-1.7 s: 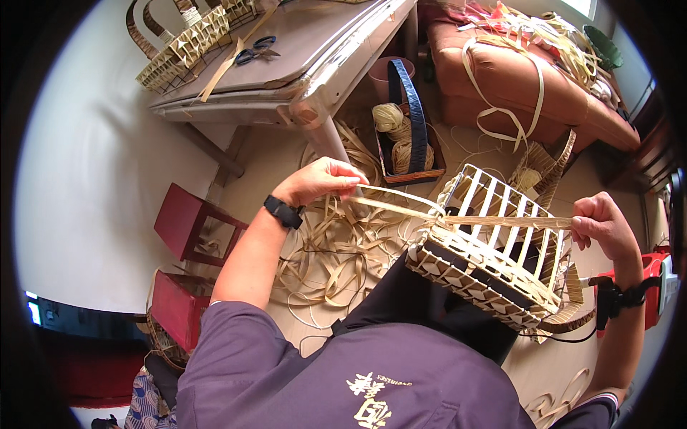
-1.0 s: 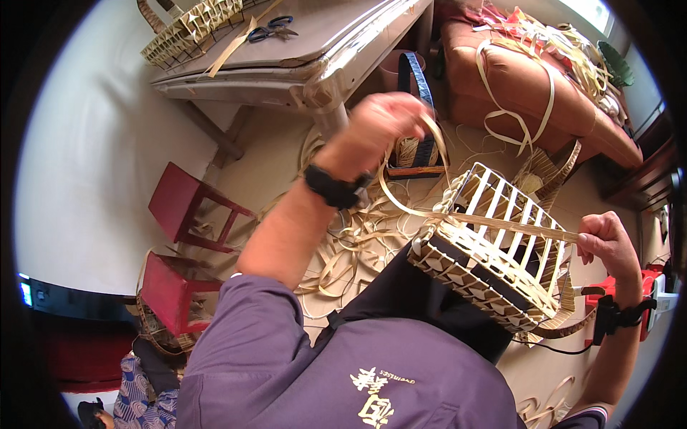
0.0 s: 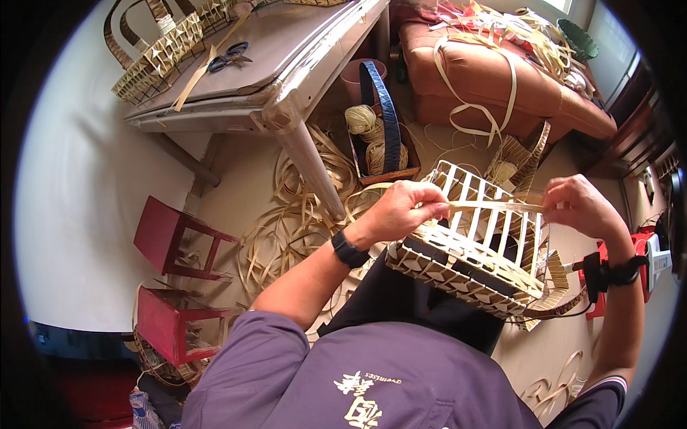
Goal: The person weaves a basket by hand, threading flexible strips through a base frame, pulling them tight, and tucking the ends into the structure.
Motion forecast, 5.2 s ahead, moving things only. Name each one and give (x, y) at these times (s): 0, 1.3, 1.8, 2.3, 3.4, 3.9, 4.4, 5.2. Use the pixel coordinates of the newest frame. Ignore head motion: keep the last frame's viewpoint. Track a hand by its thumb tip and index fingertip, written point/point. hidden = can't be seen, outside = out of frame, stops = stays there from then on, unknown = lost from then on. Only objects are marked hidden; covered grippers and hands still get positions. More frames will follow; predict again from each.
long pale weaving strip: (483, 206) (403, 192) (401, 192) (398, 195) (479, 237) (482, 244) (482, 244) (480, 250)
left hand: (455, 222)/(454, 223) (438, 231)/(437, 242) (436, 235)/(433, 247) (429, 237)/(425, 246) (440, 238)/(431, 238) (435, 237)/(429, 235) (435, 235)/(429, 233) (432, 236)/(424, 236)
right hand: (554, 223)/(559, 224) (483, 210)/(477, 208) (501, 249)/(487, 245) (497, 240)/(494, 233) (538, 268)/(542, 265) (544, 281)/(546, 289) (536, 279)/(541, 284) (534, 292)/(537, 276)

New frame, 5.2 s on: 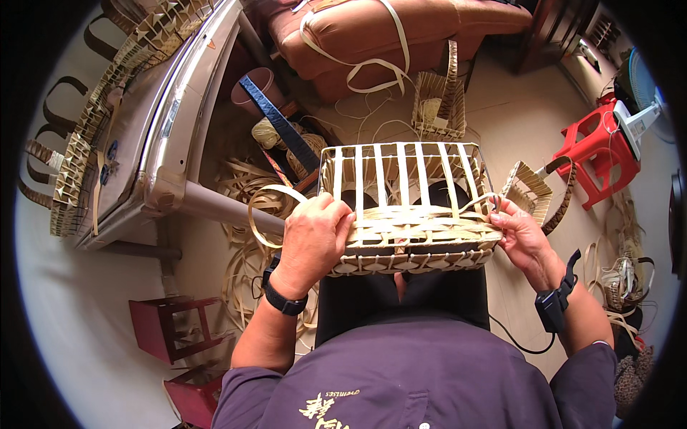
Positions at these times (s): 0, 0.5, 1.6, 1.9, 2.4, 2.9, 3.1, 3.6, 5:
partly woven wire-frame basket: (408, 208) (405, 208) (394, 205) (395, 207) (396, 210) (396, 211) (398, 216) (391, 211) (396, 206)
long pale weaving strip: (419, 211) (417, 213) (495, 203) (507, 205) (514, 213) (547, 230) (568, 175) (495, 202) (407, 209)
left hand: (359, 226)/(352, 229) (350, 226)/(340, 230) (390, 197)/(385, 187) (487, 192)/(481, 185) (489, 219)/(488, 217) (489, 224)/(485, 224) (506, 204)/(503, 201) (517, 197)/(522, 175) (324, 218)/(319, 214)
right hand: (501, 221)/(498, 203) (507, 223)/(501, 216) (519, 195)/(526, 189) (540, 193)/(537, 194) (567, 205)/(539, 198) (571, 223)/(621, 206) (583, 210)/(586, 189) (530, 196)/(521, 205) (506, 215)/(498, 212)

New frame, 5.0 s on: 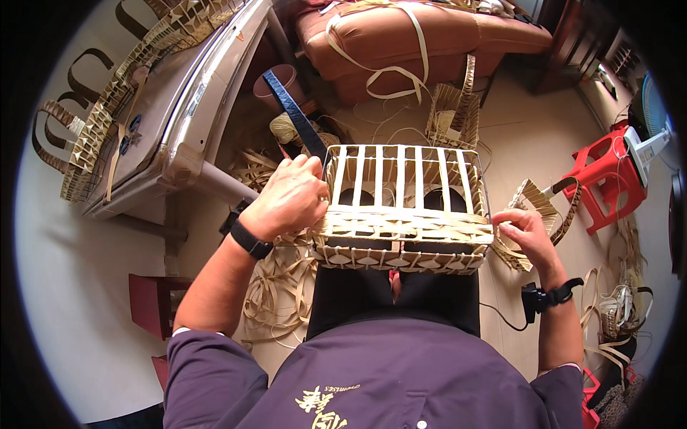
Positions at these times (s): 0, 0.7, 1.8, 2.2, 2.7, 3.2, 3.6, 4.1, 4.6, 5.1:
long pale weaving strip: (413, 213) (406, 214) (406, 215) (408, 214) (399, 212) (401, 210) stops
left hand: (332, 213)/(327, 209) (323, 207)/(315, 214) (333, 218)/(326, 211) (348, 193)/(342, 193) (313, 222)/(313, 206) (318, 140)/(322, 157) (331, 211)/(320, 212) (308, 178)/(325, 203) (295, 167)/(322, 177) (340, 202)/(345, 216)
right hand: (509, 230)/(502, 227) (493, 233)/(494, 238) (530, 226)/(532, 232) (550, 238)/(552, 244) (522, 239)/(516, 244) (511, 229)/(513, 238) (549, 228)/(548, 235) (527, 227)/(527, 234) (503, 231)/(502, 238) (534, 230)/(530, 236)

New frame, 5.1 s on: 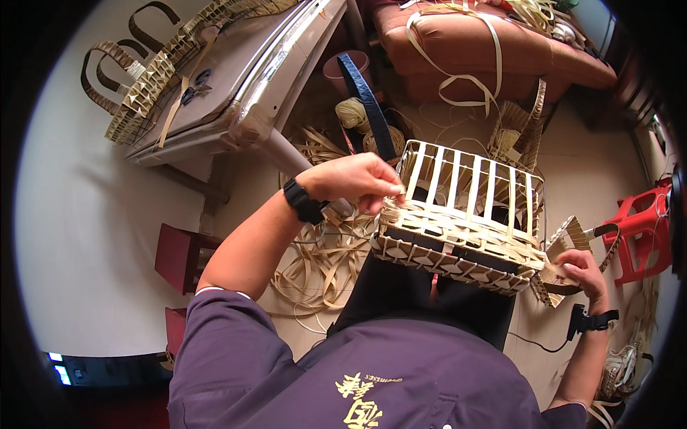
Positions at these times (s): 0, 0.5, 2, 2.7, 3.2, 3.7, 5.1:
left hand: (408, 195)/(408, 210) (403, 201)/(408, 216) (392, 157)/(409, 182) (377, 170)/(391, 189) (354, 190)/(361, 204) (396, 194)/(389, 182) (371, 212)/(383, 175)
right hand: (575, 267)/(570, 272) (583, 261)/(581, 267) (574, 251)/(575, 259) (563, 262)/(560, 237) (551, 262)/(554, 257) (547, 264)/(550, 263) (543, 264)/(539, 266)

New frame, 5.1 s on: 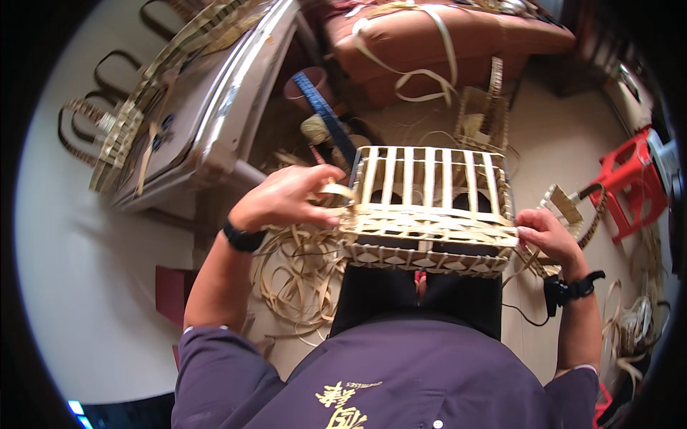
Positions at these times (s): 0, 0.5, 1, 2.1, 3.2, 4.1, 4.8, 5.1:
long pale weaving strip: (432, 212) (431, 213) (433, 213) (432, 211) (433, 213) (433, 210) (450, 211) (456, 210)
left hand: (340, 227)/(345, 189) (377, 197)/(368, 198) (341, 225)/(333, 230) (366, 209)/(361, 207) (390, 168)/(396, 179) (375, 191)/(387, 199) (344, 188)/(367, 192) (366, 181)/(380, 188)
right hand: (524, 240)/(521, 243) (543, 229)/(545, 239) (543, 244)/(535, 244) (535, 223)/(536, 232) (535, 228)/(537, 236) (533, 216)/(534, 224) (604, 268)/(604, 265) (609, 269)/(608, 261)

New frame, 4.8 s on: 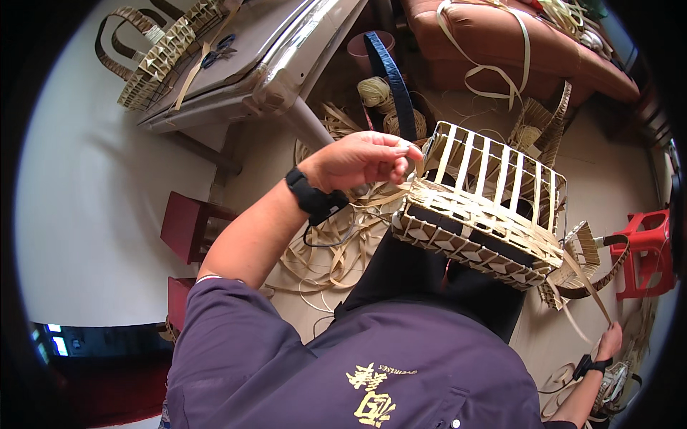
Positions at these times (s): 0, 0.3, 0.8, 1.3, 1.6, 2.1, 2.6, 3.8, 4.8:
left hand: (409, 154)/(429, 166) (426, 154)/(437, 166) (416, 211)/(420, 194) (389, 170)/(424, 156) (319, 130)/(377, 127) (410, 148)/(429, 166) (403, 180)/(398, 186) (335, 127)/(369, 131) (401, 186)/(401, 197)
right hand: (602, 315)/(603, 313) (607, 318)/(608, 309) (563, 258)/(562, 257) (565, 265)/(567, 262) (566, 261)/(565, 267) (611, 306)/(611, 303) (591, 278)/(598, 254) (606, 307)/(608, 306) (554, 264)/(556, 262)

